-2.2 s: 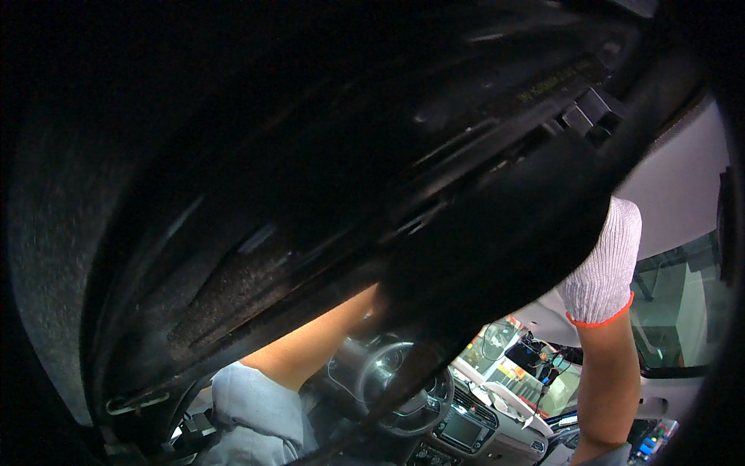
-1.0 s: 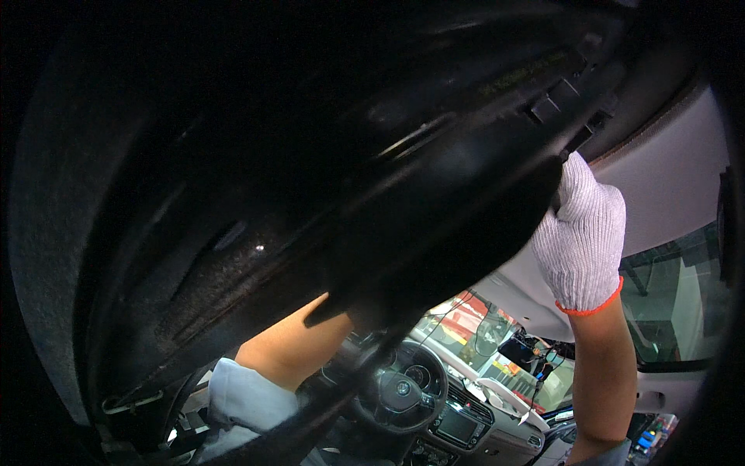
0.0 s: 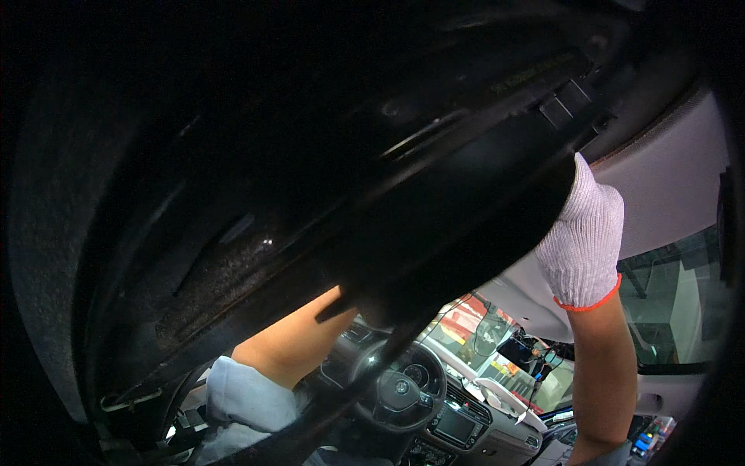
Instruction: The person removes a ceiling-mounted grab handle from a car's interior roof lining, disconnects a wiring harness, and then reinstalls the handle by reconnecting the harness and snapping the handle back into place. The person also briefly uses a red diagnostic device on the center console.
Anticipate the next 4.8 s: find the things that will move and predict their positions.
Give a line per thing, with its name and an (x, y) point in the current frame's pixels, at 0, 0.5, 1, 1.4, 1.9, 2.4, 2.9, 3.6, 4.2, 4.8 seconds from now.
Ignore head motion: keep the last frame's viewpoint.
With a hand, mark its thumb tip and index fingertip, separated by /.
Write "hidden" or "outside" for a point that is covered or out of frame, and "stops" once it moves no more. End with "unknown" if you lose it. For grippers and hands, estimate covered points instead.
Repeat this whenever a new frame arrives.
grey grab handle: hidden hidden hidden hidden hidden outside outside outside outside (429, 448)
left hand: (462, 201)/(464, 171) (482, 221)/(493, 194) (512, 199)/(522, 195) (480, 235)/(460, 199) (451, 239)/(438, 210) (472, 261)/(478, 226) (516, 256)/(503, 232) (418, 362)/(428, 344) outside/(329, 464) outside/(376, 451)
right hand: (519, 173)/(532, 160) (523, 248)/(533, 229) (529, 209)/(539, 210) (520, 280)/(527, 278) (476, 241)/(475, 233) (464, 254)/(465, 252) (387, 416)/(385, 420) outside outside (388, 458)/(404, 454)

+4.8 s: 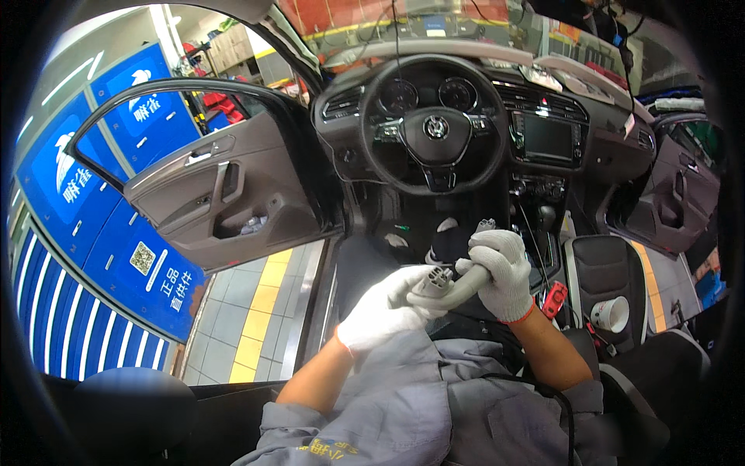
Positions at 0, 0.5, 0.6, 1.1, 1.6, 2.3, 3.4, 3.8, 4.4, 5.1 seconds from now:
grey grab handle: (460, 291) (447, 292) (441, 287) (431, 257) (423, 293) (431, 314) (467, 230) (469, 229) (285, 74) (227, 3)
left hand: (426, 314)/(433, 267) (425, 305)/(421, 256) (414, 296)/(408, 251) (378, 285)/(367, 239) (317, 250)/(356, 249) (290, 272)/(339, 262) (479, 284)/(446, 262) (481, 293)/(456, 257) (141, 37)/(173, 42) unknown
right hand: (460, 264)/(473, 256) (461, 250)/(466, 240) (456, 249)/(460, 235) (471, 215)/(495, 144) (464, 230)/(470, 146) (453, 238)/(466, 189) (499, 165)/(460, 153) (500, 166)/(465, 152) outside/(355, 2) outside

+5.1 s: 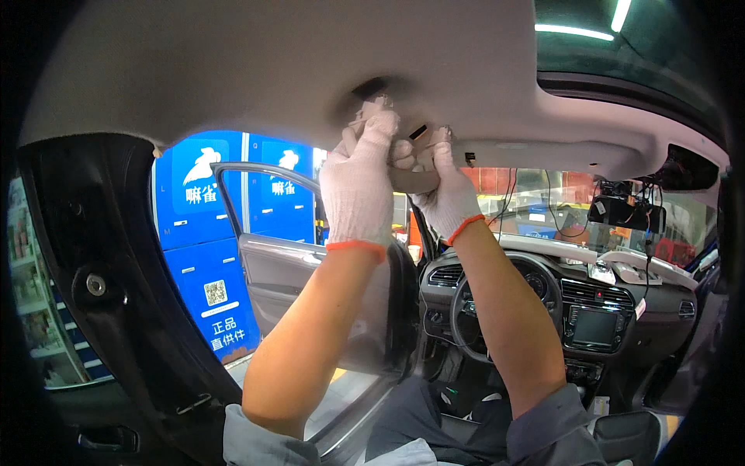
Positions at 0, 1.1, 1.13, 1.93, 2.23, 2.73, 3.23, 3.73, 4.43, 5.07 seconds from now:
grey grab handle: (407, 181) (376, 156) (376, 156) (373, 147) (376, 149) (378, 148) (385, 147) (383, 140) (372, 133) (372, 128)
left hand: (386, 118)/(383, 126) (356, 95)/(336, 123) (357, 93)/(334, 118) (361, 84)/(319, 110) (363, 82)/(323, 108) (368, 79)/(336, 104) (369, 82)/(351, 109) (376, 89)/(386, 110) (379, 95)/(391, 134) (385, 88)/(385, 128)
right hand: (446, 139)/(422, 150) (412, 132)/(400, 162) (413, 131)/(400, 161) (410, 121)/(393, 144) (409, 126)/(396, 150) (406, 126)/(407, 158) (414, 134)/(418, 133) (397, 102)/(389, 95) (397, 93)/(385, 99) (386, 92)/(390, 112)

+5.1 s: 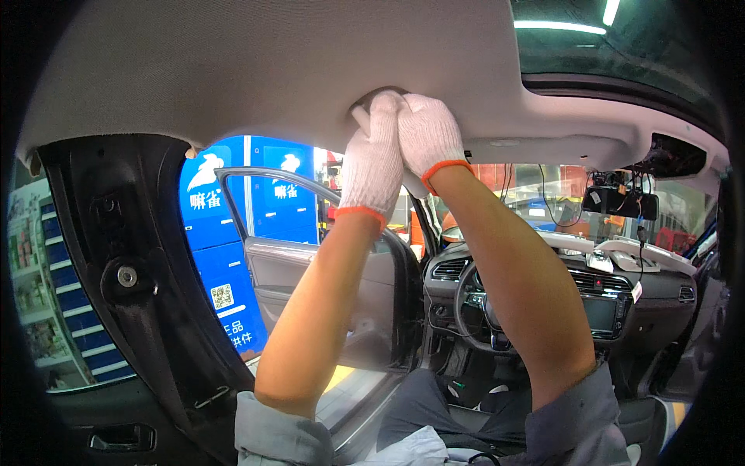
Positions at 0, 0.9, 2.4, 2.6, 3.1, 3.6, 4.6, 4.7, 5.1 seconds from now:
grey grab handle: (375, 130) (378, 121) (362, 136) (369, 138) (386, 115) (388, 124) (387, 130) (387, 129) (425, 108)
left hand: (386, 95)/(386, 130) (397, 101)/(390, 139) (414, 145)/(402, 159) (428, 156)/(418, 168) (443, 138)/(423, 154) (409, 134)/(405, 141) (410, 125)/(405, 140) (412, 130)/(408, 138) (419, 251)/(420, 237)
right hand: (386, 98)/(390, 115) (385, 90)/(390, 110) (416, 121)/(400, 145) (414, 127)/(412, 152) (410, 124)/(425, 145) (410, 156)/(417, 134) (381, 151)/(368, 110) (388, 142)/(376, 112) (409, 132)/(408, 120)

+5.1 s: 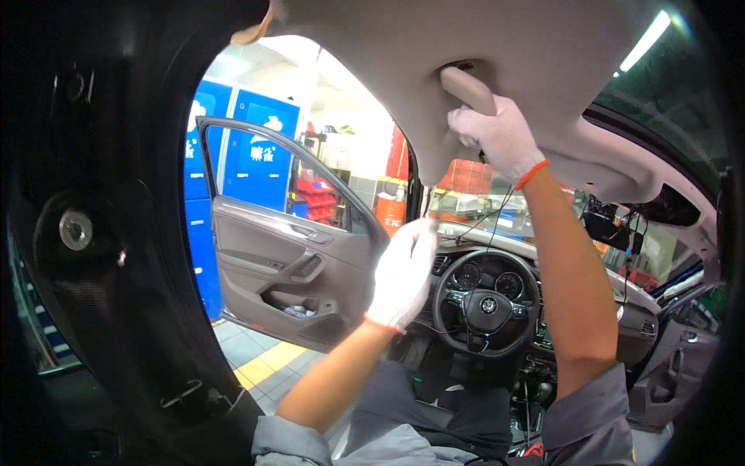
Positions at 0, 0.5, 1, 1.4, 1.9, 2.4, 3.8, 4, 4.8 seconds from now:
grey grab handle: (473, 96) (501, 89) (500, 85) (501, 88) (501, 88) (474, 99) hidden hidden hidden
red work light: (534, 451) (534, 451) (534, 451) (534, 451) (534, 451) (534, 451) (534, 451) (517, 463) (518, 456)
left hand: (431, 240)/(430, 225) (438, 354)/(441, 343) (440, 360)/(445, 354) (443, 360)/(448, 360) (451, 358)/(458, 362) (443, 340)/(443, 338) unknown
right hand: (453, 114)/(447, 103) (492, 112)/(519, 121) (479, 106)/(503, 136) (479, 100)/(513, 130) (490, 125)/(492, 103) (472, 162)/(469, 141) (552, 445)/(551, 450) (513, 456)/(522, 465) (523, 465)/(530, 461)

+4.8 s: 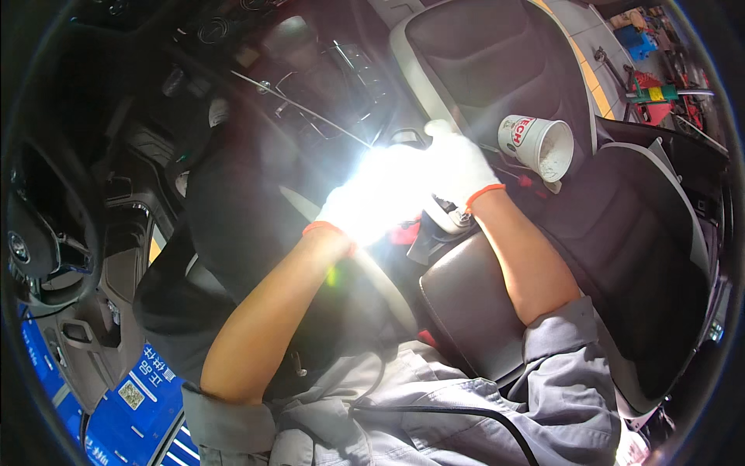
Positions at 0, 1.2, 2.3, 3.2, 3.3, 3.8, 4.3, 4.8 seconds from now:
red work light: (396, 210) (341, 197) (341, 198) (338, 196) (340, 195) (334, 194) (341, 201) (361, 215)
long green-handled screwdriver: (332, 125) (332, 129) (467, 76) (470, 86) stops
grey grab handle: (433, 207) (433, 207) (433, 207) (435, 180) (450, 181) (502, 112) (470, 109) (466, 111)
left hand: (421, 194)/(411, 193) (370, 214)/(340, 185) (368, 217)/(339, 183) (366, 216)/(342, 179) (367, 214)/(342, 179) (362, 210)/(341, 175) (364, 228)/(346, 177) (363, 239)/(362, 198)
right hand: (421, 172)/(427, 141) (399, 182)/(399, 172) (461, 129)/(463, 122) (454, 189)/(437, 179) (479, 192)/(460, 175) (512, 137)/(507, 130) (464, 126)/(472, 103) (435, 180)/(434, 177)

